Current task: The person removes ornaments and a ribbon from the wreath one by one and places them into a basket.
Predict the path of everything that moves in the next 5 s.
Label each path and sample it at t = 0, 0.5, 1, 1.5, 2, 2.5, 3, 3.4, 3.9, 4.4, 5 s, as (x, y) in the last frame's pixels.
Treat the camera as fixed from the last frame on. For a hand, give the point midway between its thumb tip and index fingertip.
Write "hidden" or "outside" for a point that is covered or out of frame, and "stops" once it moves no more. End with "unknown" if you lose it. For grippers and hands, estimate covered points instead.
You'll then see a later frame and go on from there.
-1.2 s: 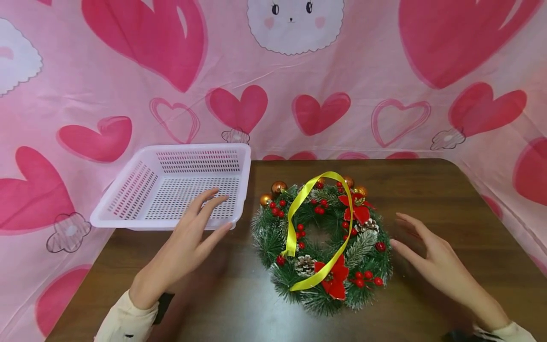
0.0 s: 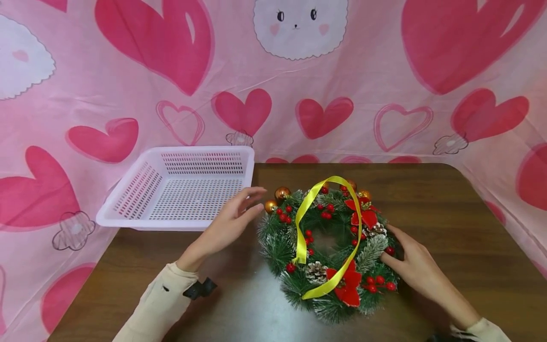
green Christmas wreath: (330, 250) (338, 258) stops
left hand: (265, 200) (277, 210) (274, 211) (274, 213) (275, 215) (274, 214) (277, 213) stops
right hand: (385, 241) (397, 245) stops

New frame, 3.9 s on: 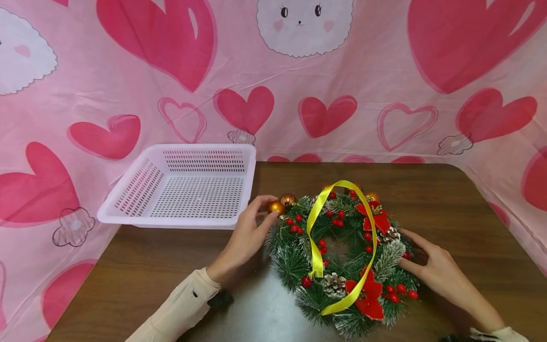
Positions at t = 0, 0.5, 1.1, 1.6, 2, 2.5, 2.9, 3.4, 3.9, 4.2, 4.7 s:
matte gold ball ornament: (276, 208) (279, 211) (277, 209) (272, 203) (264, 196) (233, 177) (223, 174) (215, 171) (204, 171) (205, 173) (204, 176)
left hand: (277, 208) (280, 211) (279, 209) (273, 203) (265, 195) (234, 177) (222, 171) (214, 168) (205, 166) (204, 169) (201, 173)

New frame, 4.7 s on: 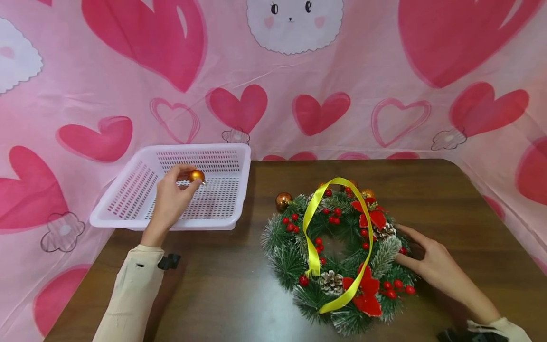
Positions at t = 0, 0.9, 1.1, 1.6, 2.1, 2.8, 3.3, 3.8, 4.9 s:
matte gold ball ornament: (197, 177) (199, 182) (199, 183) (226, 215) stops
left hand: (196, 174) (200, 180) (200, 180) (201, 180) (204, 179) (206, 178) (209, 177) (213, 178) (250, 190)

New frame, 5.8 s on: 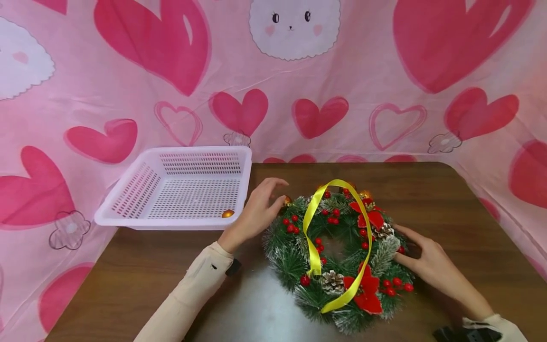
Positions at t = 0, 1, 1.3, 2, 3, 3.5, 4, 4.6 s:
left hand: (287, 192) (284, 200) (284, 203) (283, 198) (284, 195) (286, 194) (287, 191) (288, 190)

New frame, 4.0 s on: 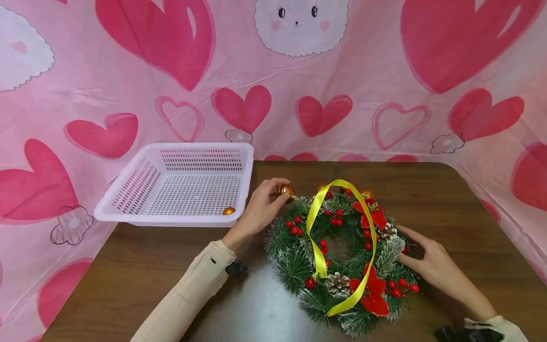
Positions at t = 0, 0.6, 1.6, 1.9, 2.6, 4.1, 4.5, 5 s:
shiny copper ball ornament: (286, 192) (287, 191) (279, 176) (267, 169) (250, 160) (222, 170) (218, 171) (216, 177)
left hand: (290, 190) (291, 189) (280, 171) (269, 164) (252, 158) (222, 166) (219, 168) (217, 174)

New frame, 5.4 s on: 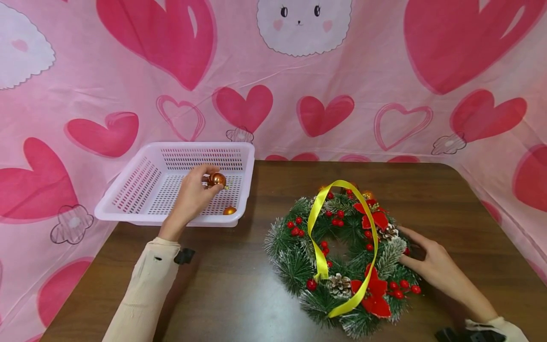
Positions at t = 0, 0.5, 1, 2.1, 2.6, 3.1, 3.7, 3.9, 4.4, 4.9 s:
shiny copper ball ornament: (217, 181) (224, 202) stops
left hand: (217, 179) (218, 181) (219, 180) (236, 177) (270, 180) (294, 186) (301, 194) (303, 196) (304, 200) (305, 201)
right hand: (400, 242) (400, 244) (399, 244) (398, 242) (394, 235) (390, 230) stops

